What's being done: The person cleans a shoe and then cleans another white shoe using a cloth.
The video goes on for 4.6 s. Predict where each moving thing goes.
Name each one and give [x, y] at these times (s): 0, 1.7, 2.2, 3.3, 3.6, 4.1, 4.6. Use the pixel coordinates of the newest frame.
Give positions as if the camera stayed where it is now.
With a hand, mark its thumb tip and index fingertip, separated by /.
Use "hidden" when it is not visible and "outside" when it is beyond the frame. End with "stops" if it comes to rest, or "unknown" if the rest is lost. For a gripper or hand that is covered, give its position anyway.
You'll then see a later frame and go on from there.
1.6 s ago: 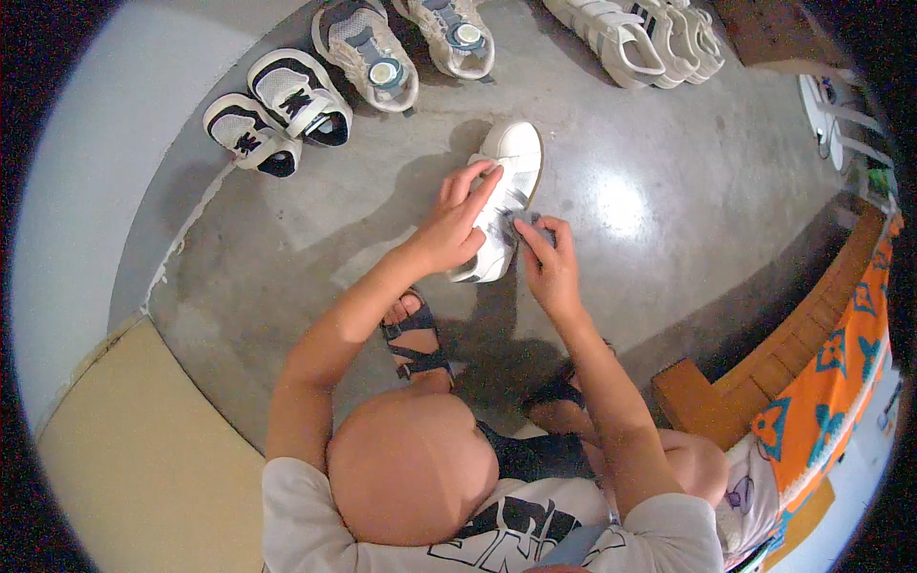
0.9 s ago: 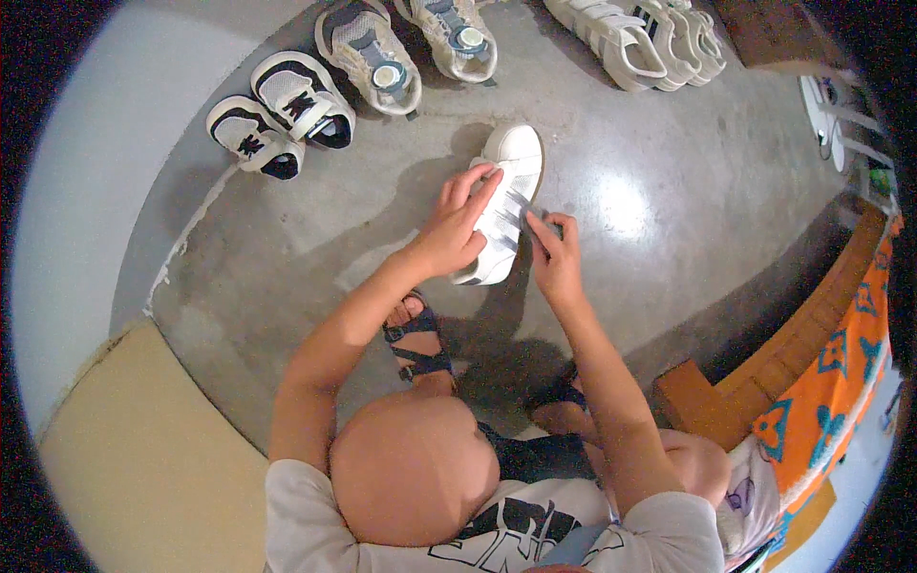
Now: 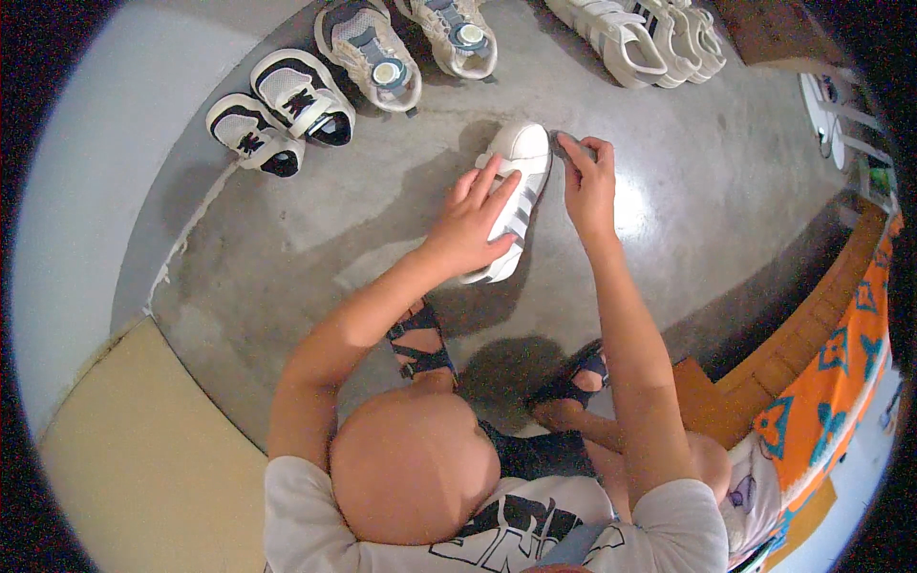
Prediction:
white velcro sneaker: [513, 201] [490, 202] [481, 204] [476, 202] [482, 211] [468, 204] [465, 204]
small grey cloth: [566, 146] [538, 179] [511, 178] [524, 170] [538, 204] [503, 218] [496, 216]
left hand: [505, 239]/[513, 175] [476, 233]/[499, 201] [471, 242]/[487, 205] [476, 236]/[458, 167] [462, 220]/[492, 176] [463, 228]/[450, 179] [461, 228]/[450, 197]
right hand: [564, 171]/[550, 137] [544, 207]/[527, 183] [520, 201]/[507, 177] [525, 178]/[516, 155] [537, 212]/[534, 189] [511, 239]/[494, 210] [513, 230]/[488, 207]

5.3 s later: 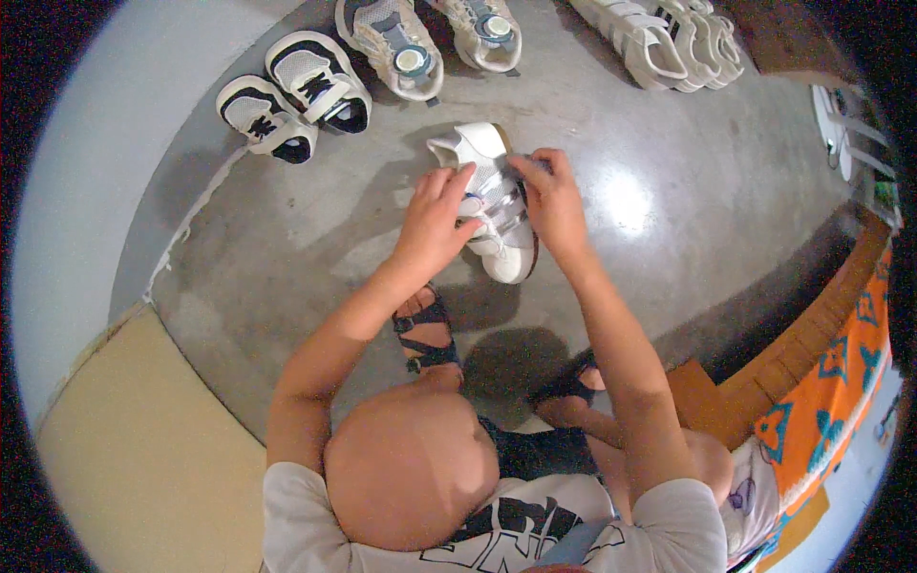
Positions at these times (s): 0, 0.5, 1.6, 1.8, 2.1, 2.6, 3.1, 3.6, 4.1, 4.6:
small grey cloth: [524, 166] [492, 145] [527, 189] [491, 142] [495, 130] [521, 133] [526, 189] [535, 223] [531, 284] [529, 282]
left hand: [474, 220]/[468, 169] [479, 215]/[465, 170] [478, 214]/[468, 174] [479, 214]/[469, 172] [479, 214]/[469, 173] [483, 213]/[473, 172] [483, 212]/[474, 174] [483, 211]/[472, 174] [485, 254]/[520, 212] [488, 220]/[525, 209]
right hand: [529, 187]/[508, 161] [514, 162]/[488, 140] [544, 197]/[520, 174] [509, 162]/[482, 140] [512, 145]/[487, 124] [530, 144]/[511, 119] [544, 214]/[523, 187] [546, 244]/[527, 218] [544, 302]/[526, 286] [538, 304]/[523, 289]

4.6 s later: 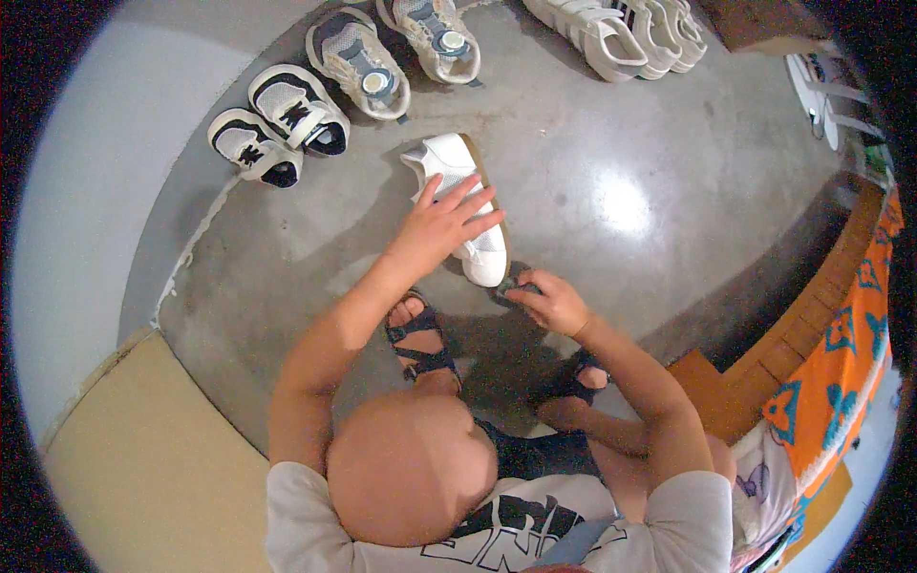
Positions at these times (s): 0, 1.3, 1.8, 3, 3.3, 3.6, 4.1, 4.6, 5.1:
white velcro sneaker: [464, 208] [494, 162] [555, 158] [571, 171] [585, 169] [574, 166] [582, 166] [583, 168] [576, 164]
small grey cloth: [513, 284] [520, 219] [585, 206] [630, 144] [614, 147] [612, 139] [622, 141] [639, 144] [621, 143]
left hand: [467, 227]/[502, 212] [472, 195]/[463, 162] [503, 183]/[506, 155] [520, 173]/[528, 150] [569, 198]/[570, 147] stops
right hand: [525, 305]/[507, 291] [500, 224]/[511, 200] [577, 222]/[577, 199] [630, 161]/[623, 137] [619, 165]/[608, 142] [618, 159]/[607, 142] [624, 161]/[615, 136] [636, 161]/[628, 138] [634, 165]/[622, 142]

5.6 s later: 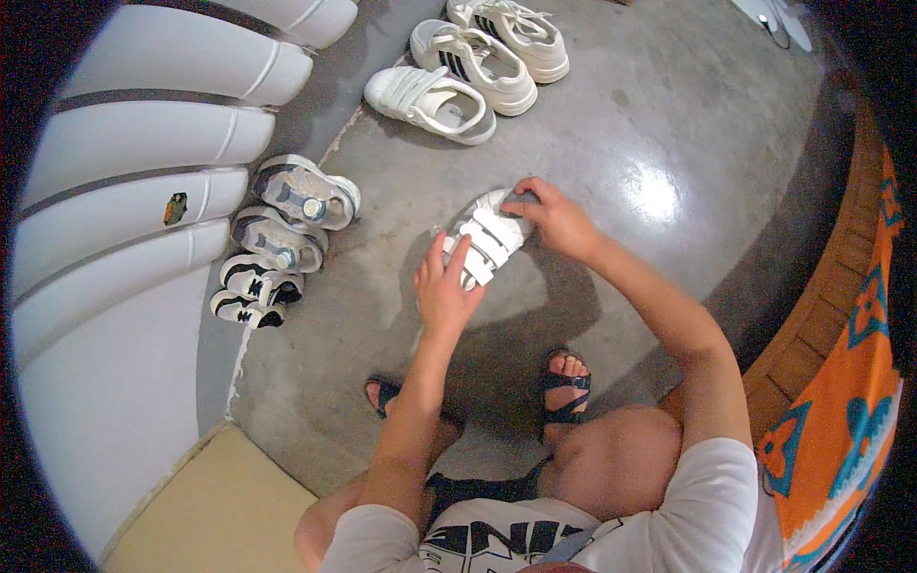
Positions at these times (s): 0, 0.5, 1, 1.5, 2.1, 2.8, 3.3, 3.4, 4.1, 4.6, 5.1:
white velcro sneaker: [483, 244] [474, 244] [484, 242] [486, 243] [477, 258] [346, 161] [345, 152] [343, 148] [336, 147] stops
white velcro sneaker: [428, 105] [428, 105] [428, 105] [428, 105] [428, 105] [428, 105] [428, 105] [428, 105] [423, 105] [490, 168] [519, 222]
small grey cloth: [519, 201] [516, 196] [543, 203] [539, 238] [525, 279] [433, 174] [419, 181] [417, 178] [484, 144] [508, 242] [566, 264]
left hand: [479, 280]/[464, 239] [476, 281]/[462, 238] [475, 278]/[465, 237] [492, 284]/[463, 238] [466, 286]/[458, 278] [375, 206]/[368, 201] [367, 189]/[359, 189] [369, 184]/[359, 185] [428, 207]/[384, 182] [489, 235]/[460, 212] [493, 246]/[483, 210]
right hand: [536, 220]/[503, 207] [531, 215]/[511, 200] [544, 218]/[537, 195] [530, 252]/[530, 223] [504, 298]/[520, 285] [423, 187]/[429, 162] [401, 192]/[413, 143] [398, 191]/[412, 140] [494, 162]/[486, 152] [518, 263]/[514, 251] [558, 280]/[547, 254]

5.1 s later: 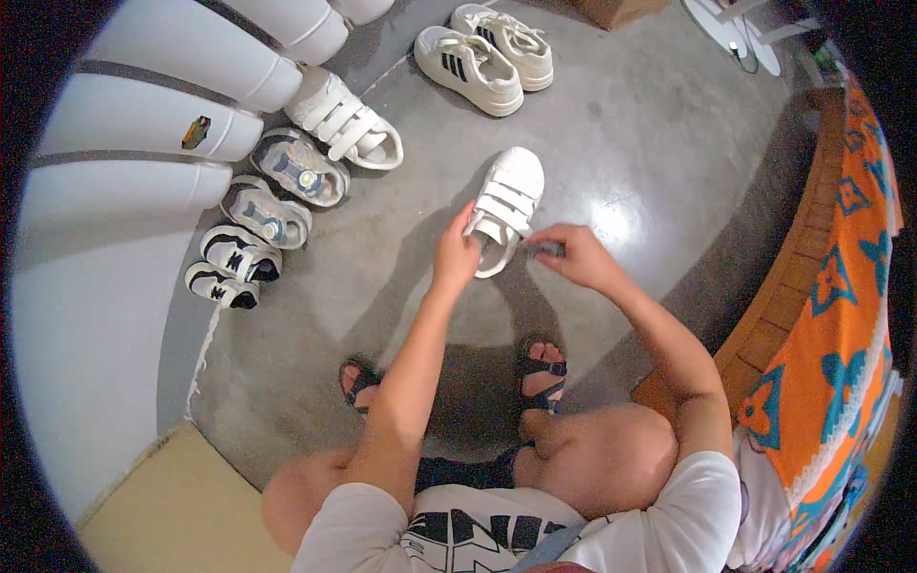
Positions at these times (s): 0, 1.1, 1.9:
small grey cloth: [547, 248] [513, 214] [530, 237]
right hand: [539, 262]/[529, 238] [531, 238]/[505, 215] [532, 246]/[514, 230]

